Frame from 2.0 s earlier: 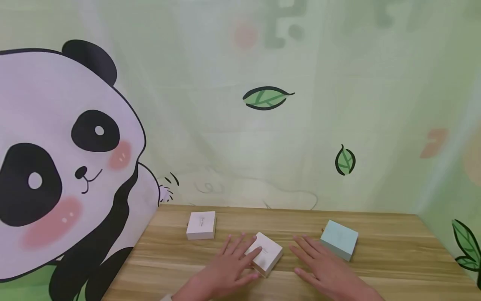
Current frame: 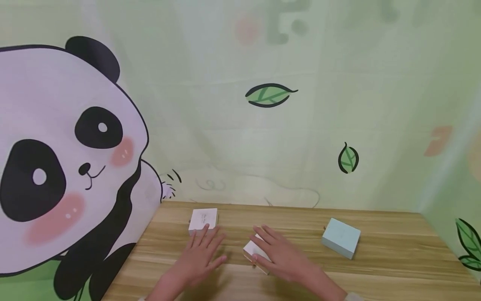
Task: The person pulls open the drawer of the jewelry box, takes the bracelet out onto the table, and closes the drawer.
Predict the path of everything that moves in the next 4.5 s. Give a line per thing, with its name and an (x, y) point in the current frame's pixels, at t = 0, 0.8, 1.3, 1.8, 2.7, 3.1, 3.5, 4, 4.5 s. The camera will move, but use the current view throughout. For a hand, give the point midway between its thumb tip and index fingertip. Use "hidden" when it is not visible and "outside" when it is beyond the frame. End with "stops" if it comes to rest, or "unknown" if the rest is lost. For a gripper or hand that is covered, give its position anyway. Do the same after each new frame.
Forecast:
left hand: (225, 237) (215, 232) (213, 230) (212, 224) (214, 216) (214, 216) (213, 221) (211, 220) (207, 223)
right hand: (248, 237) (233, 234) (229, 231) (224, 228) (217, 223) stops

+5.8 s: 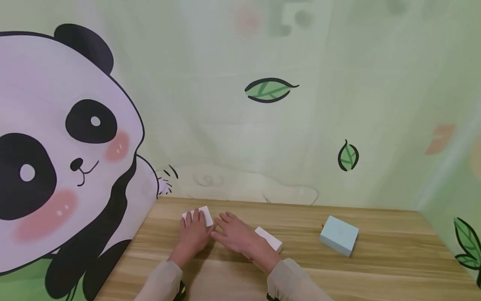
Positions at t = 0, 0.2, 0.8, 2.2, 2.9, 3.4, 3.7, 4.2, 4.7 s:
left hand: (209, 212) (208, 212) (209, 217) (207, 213) (202, 219) (206, 217) stops

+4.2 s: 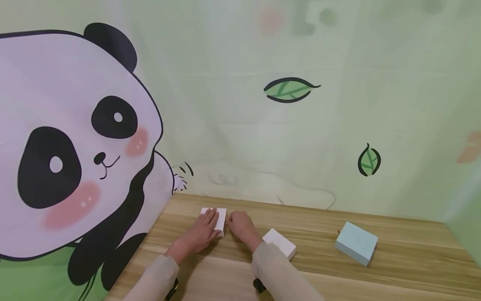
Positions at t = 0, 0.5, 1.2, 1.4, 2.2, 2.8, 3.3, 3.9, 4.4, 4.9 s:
right hand: (229, 217) (235, 218) (248, 218) (248, 218) (246, 215) (228, 215) stops

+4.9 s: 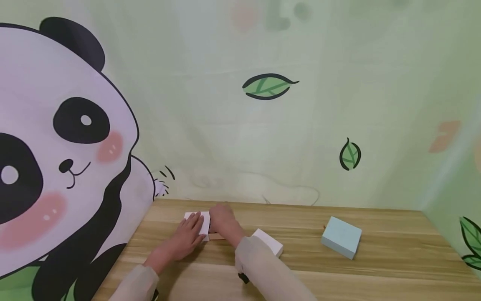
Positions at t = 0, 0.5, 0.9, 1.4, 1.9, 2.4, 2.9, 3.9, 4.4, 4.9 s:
translucent pale purple bangle bracelet: hidden (208, 227) (204, 240) (204, 257) (204, 260) stops
right hand: (213, 219) (210, 226) (206, 240) (205, 258) (203, 259) (202, 259) (206, 241) (234, 227) (232, 227) (229, 227)

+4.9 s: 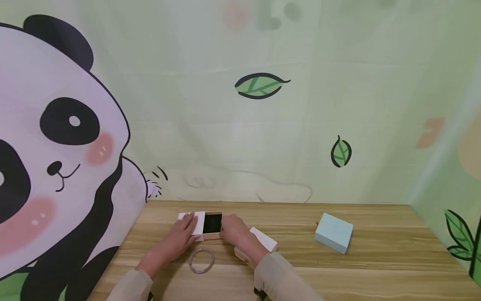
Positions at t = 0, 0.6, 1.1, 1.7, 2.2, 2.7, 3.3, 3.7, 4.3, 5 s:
right hand: (223, 227) (217, 226) (208, 228) (206, 232) (227, 215) (257, 219) (275, 222) (277, 224) (279, 226) (281, 230)

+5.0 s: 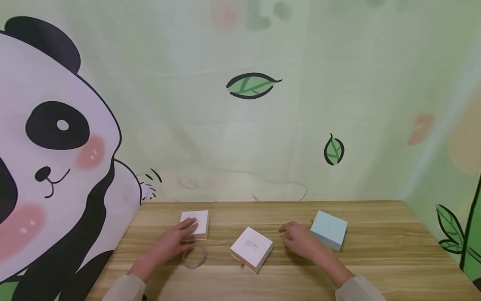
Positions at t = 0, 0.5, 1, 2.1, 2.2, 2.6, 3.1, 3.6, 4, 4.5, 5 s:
small white jewelry box with drawer: (194, 224) (186, 221) (183, 219) (181, 218) stops
translucent pale purple bangle bracelet: (194, 256) (179, 245) (173, 243) stops
white jewelry box with pull tab: (251, 249) (251, 249) (251, 249) (251, 249) (251, 249) (251, 249) (254, 248) (254, 248) (254, 246) (247, 235) (244, 232)
left hand: (196, 228) (186, 222) (185, 220) (184, 217) (186, 221) (207, 243) (235, 246) (255, 244) (254, 242) (247, 233) (244, 231)

